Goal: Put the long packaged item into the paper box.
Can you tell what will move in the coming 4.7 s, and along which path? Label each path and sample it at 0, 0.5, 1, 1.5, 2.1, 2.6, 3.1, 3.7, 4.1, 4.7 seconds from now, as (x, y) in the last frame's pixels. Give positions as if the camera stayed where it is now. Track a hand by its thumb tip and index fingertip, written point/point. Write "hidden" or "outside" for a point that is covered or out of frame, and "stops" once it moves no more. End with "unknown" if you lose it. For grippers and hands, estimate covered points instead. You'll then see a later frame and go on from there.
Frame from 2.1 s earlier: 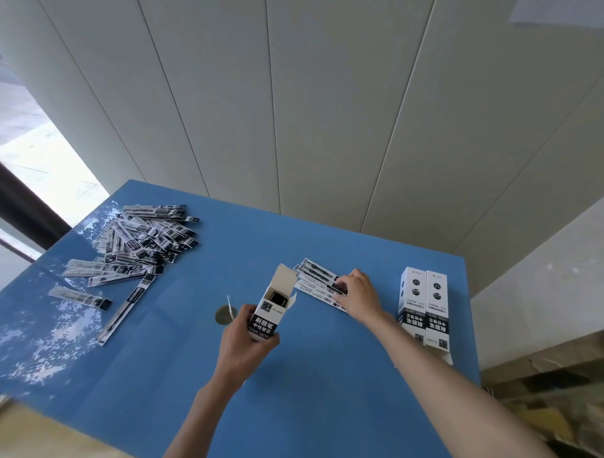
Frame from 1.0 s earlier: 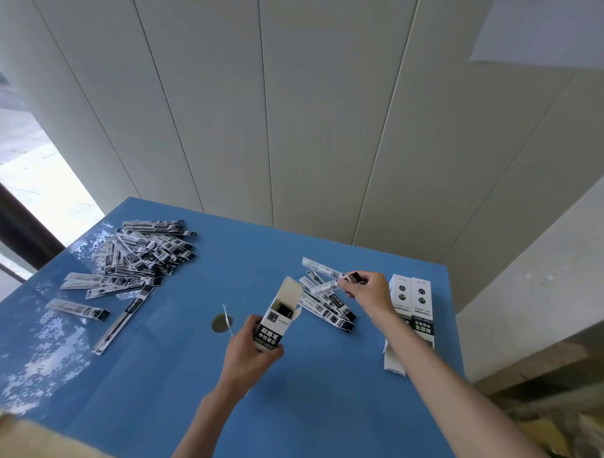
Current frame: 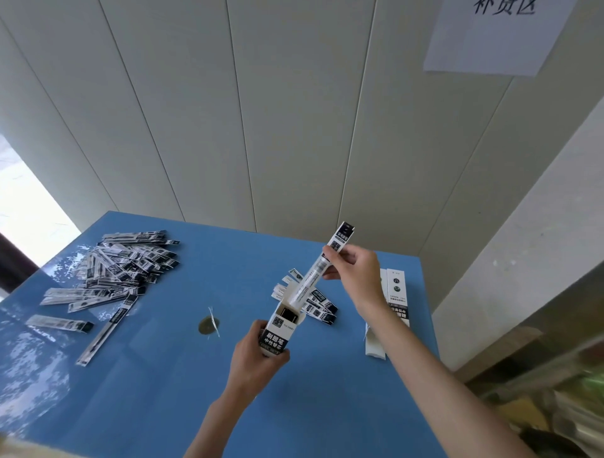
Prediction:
open black-and-white paper box: (280, 328) (278, 325) (261, 314) (252, 313) (253, 313) (253, 315) (261, 318) (278, 325) (278, 323) (267, 320)
long pen refill packets: (320, 265) (302, 288) hidden hidden hidden hidden hidden hidden hidden hidden
long pen refill packets: hidden hidden (303, 299) (296, 299) (303, 303) (308, 310) (320, 294) (330, 265) (305, 282) hidden
left hand: (286, 354)/(275, 336) (283, 350)/(274, 333) (266, 340)/(255, 325) (258, 338)/(248, 324) (259, 338)/(249, 325) (259, 340)/(250, 326) (267, 345)/(256, 331) (282, 352)/(272, 335) (282, 350)/(272, 334) (272, 345)/(262, 329)
right hand: (327, 249)/(327, 261) (302, 272)/(306, 285) (316, 292)/(316, 298) (304, 313)/(311, 304) (315, 312)/(317, 307) (314, 325)/(319, 315) (323, 298)/(332, 295) (332, 258)/(332, 254) (304, 283)/(303, 279) (310, 309)/(312, 306)

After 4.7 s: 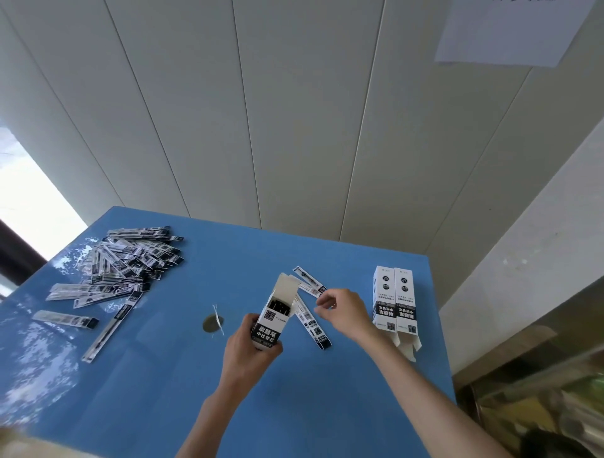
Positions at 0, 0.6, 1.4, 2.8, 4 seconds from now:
open black-and-white paper box: (272, 320) (259, 317) (263, 320) (293, 323) (263, 311)
long pen refill packets: (310, 322) (302, 312) (315, 307) (322, 275) hidden
left hand: (277, 346)/(267, 330) (264, 342)/(254, 327) (267, 346)/(258, 330) (298, 349)/(289, 330) (267, 335)/(260, 320)
right hand: (316, 309)/(318, 306) (299, 322)/(311, 309) (324, 311)/(313, 314) (315, 271)/(319, 286) (323, 298)/(331, 294)

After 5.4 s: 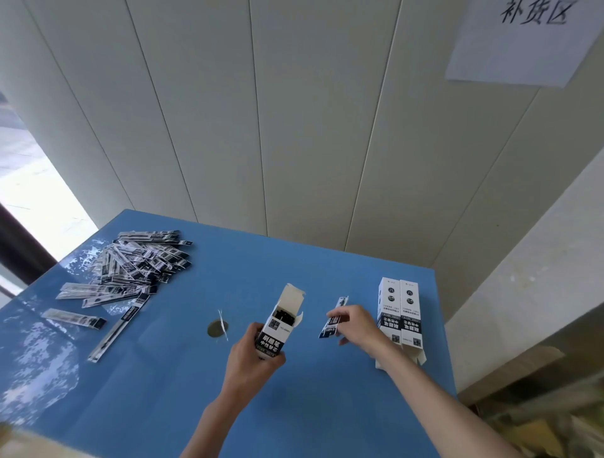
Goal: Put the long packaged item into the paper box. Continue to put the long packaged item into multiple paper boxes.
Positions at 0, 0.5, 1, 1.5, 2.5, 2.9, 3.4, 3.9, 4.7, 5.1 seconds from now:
open black-and-white paper box: (277, 330) (288, 333) (296, 334) (296, 332) (303, 330) (309, 318) (338, 284) (339, 287) stops
long pen refill packets: (334, 317) (361, 295) (345, 284) (341, 287) hidden hidden hidden hidden hidden hidden
left hand: (281, 357)/(271, 340) (291, 361)/(282, 342) (301, 361)/(293, 342) (303, 358)/(295, 337) (308, 356)/(300, 338) (319, 341)/(307, 323) (364, 299)/(340, 277) (359, 301)/(341, 272) (317, 258)/(304, 225) (237, 284)/(219, 246)
right hand: (347, 328)/(330, 318) (352, 283)/(368, 303) (341, 269)/(344, 281) (342, 271)/(344, 284) (324, 315)/(322, 316) (353, 290)/(348, 289) (382, 276)/(380, 271) (386, 285)/(383, 280) (350, 249)/(349, 233) (265, 270)/(266, 250)

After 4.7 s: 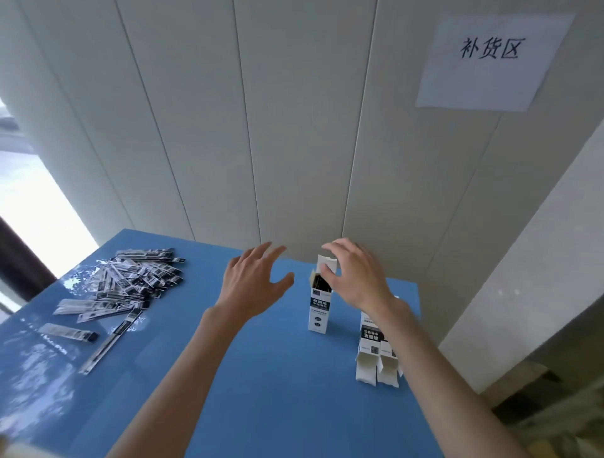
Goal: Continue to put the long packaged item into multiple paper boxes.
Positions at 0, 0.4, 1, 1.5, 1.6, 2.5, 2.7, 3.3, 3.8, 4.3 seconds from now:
long pen refill packet: (111, 341) (111, 341) (111, 341) (111, 341) (111, 341) (97, 337) (96, 318) (99, 314) (105, 317) hidden
long pen refill packet: (68, 332) (68, 332) (68, 332) (68, 332) (68, 332) (88, 314) (82, 308) hidden hidden hidden
bundle of pen refill packets: (96, 309) (96, 309) (96, 309) (96, 309) (96, 309) (96, 309) (101, 302) (110, 307) (118, 307) (115, 312)
left hand: (292, 270)/(282, 241) (216, 294)/(202, 260) outside outside outside/(10, 336) (55, 328)/(88, 313) (57, 318)/(86, 293) (90, 316)/(114, 281) (93, 317)/(116, 290) (94, 316)/(101, 302)
right hand: (323, 262)/(324, 247) (243, 281)/(246, 263) (63, 356)/(81, 331) (61, 358)/(81, 332) (70, 354)/(88, 330) (94, 334)/(108, 325) (88, 327)/(102, 316) (114, 333)/(119, 322) (117, 332)/(122, 320) (116, 321)/(123, 311)

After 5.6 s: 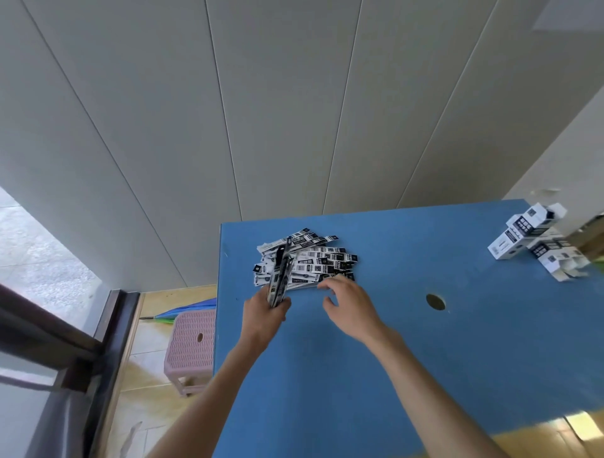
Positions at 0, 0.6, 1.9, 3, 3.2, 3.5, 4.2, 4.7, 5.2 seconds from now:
open black-and-white paper box: (522, 232) (522, 232) (522, 232) (522, 232) (522, 232) (522, 232) (519, 220) (519, 249) (512, 267)
bundle of pen refill packets: (279, 277) (327, 247) (540, 292) (510, 269) (512, 274) (511, 285) stops
left hand: (286, 301)/(278, 307) (321, 272)/(316, 280) (546, 311)/(535, 304) (516, 277)/(508, 265) (527, 283)/(506, 260) (547, 258)/(502, 238) (536, 227)/(515, 223) (537, 259)/(519, 248) (529, 279)/(515, 267)
right hand: (326, 296)/(318, 284) (381, 274)/(381, 266) outside (592, 258)/(581, 254) (588, 254)/(579, 250) (585, 255)/(572, 252) (568, 260)/(559, 255) (531, 273)/(519, 260) (526, 272)/(517, 267)

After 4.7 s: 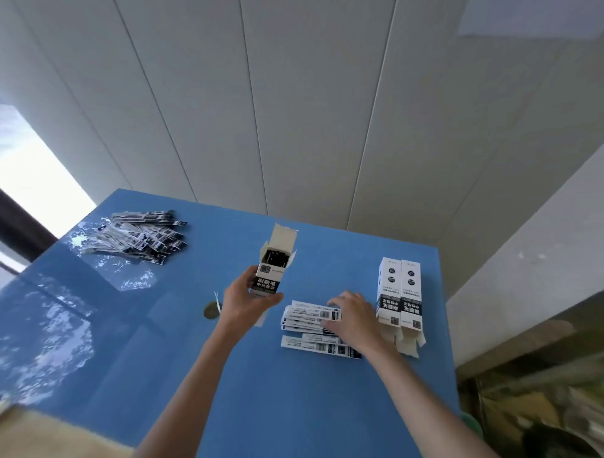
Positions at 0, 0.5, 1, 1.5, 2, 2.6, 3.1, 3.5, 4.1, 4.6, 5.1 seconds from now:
open black-and-white paper box: (268, 278) (252, 295) (263, 300) (282, 301) (297, 305) (299, 304) (300, 300) (297, 295) (269, 299) (268, 305) (270, 306)
long pen refill packets: (316, 309) (315, 310) (342, 294) (355, 304) (362, 266) (350, 263) (338, 261) hidden hidden hidden hidden
long pen refill packets: hidden hidden (333, 327) (333, 327) (333, 327) (333, 327) (333, 327) (333, 327) (333, 327) (306, 326) (303, 326)
left hand: (281, 296)/(273, 278) (265, 315)/(257, 296) (276, 321)/(268, 303) (291, 326)/(286, 304) (297, 334)/(297, 308) (302, 328)/(301, 298) (300, 323)/(293, 290) (295, 321)/(288, 294) (270, 326)/(265, 302) (268, 333)/(264, 310) (270, 335)/(265, 314)
right hand: (318, 319)/(327, 303) (322, 319)/(323, 311) (349, 303)/(342, 298) (365, 315)/(346, 299) (357, 263)/(358, 272) (349, 256)/(350, 264) (331, 259)/(336, 266) (318, 268)/(324, 271) (327, 327)/(329, 317) (331, 324)/(330, 318) (348, 325)/(331, 324)

